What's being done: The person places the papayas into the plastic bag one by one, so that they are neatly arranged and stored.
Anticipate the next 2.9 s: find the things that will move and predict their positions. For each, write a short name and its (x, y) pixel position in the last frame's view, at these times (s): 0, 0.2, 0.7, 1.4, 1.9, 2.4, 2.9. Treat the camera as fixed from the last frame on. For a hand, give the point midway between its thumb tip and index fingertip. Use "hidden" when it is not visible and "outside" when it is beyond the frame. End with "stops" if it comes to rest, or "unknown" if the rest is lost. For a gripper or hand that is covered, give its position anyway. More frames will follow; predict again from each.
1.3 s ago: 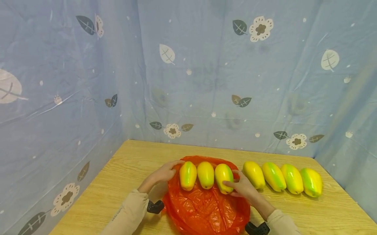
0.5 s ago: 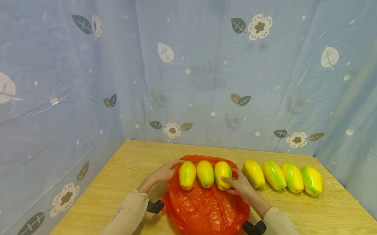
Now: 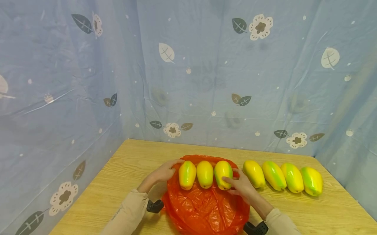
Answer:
right hand: (229, 175) (229, 174) (233, 172) (256, 164) (279, 161) (296, 159) (309, 161)

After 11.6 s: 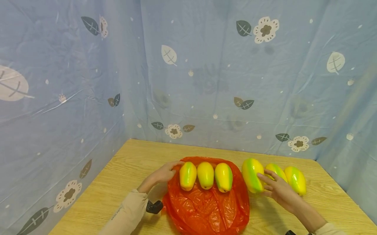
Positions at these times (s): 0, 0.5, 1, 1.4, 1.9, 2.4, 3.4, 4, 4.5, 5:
yellow-green papaya: (253, 176) (249, 179) (245, 181) (243, 182) (236, 185) (228, 186) (208, 194) (198, 199) (192, 200) (190, 201)
right hand: (264, 173) (259, 176) (255, 179) (253, 180) (245, 181) (238, 183) (215, 191) (204, 196) (198, 197) (195, 200)

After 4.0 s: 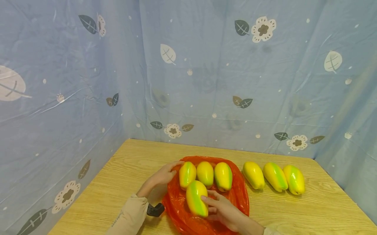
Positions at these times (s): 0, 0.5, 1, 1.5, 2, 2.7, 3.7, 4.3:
yellow-green papaya: (197, 198) (192, 200) (189, 201) (187, 202) stops
right hand: (204, 195) (198, 197) (195, 200) (192, 200) (192, 194) stops

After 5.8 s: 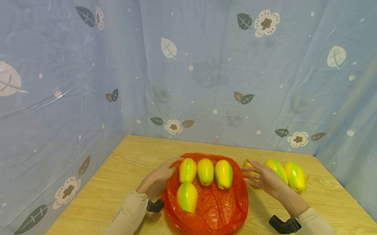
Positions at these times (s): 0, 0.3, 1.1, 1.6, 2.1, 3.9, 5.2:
yellow-green papaya: (295, 176) (295, 176) (295, 176) (295, 176) (295, 176) (295, 176) (301, 166)
right hand: (250, 161) (260, 158) (284, 156) (298, 155) (312, 158) (309, 171) (309, 169)

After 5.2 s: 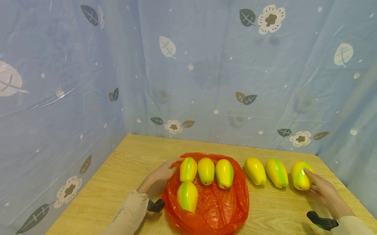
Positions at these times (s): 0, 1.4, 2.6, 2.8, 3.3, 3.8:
yellow-green papaya: (302, 176) (284, 168) (256, 172) (253, 172) (241, 177) (231, 183)
right hand: (312, 173) (292, 165) (267, 167) (263, 167) (250, 171) (240, 176)

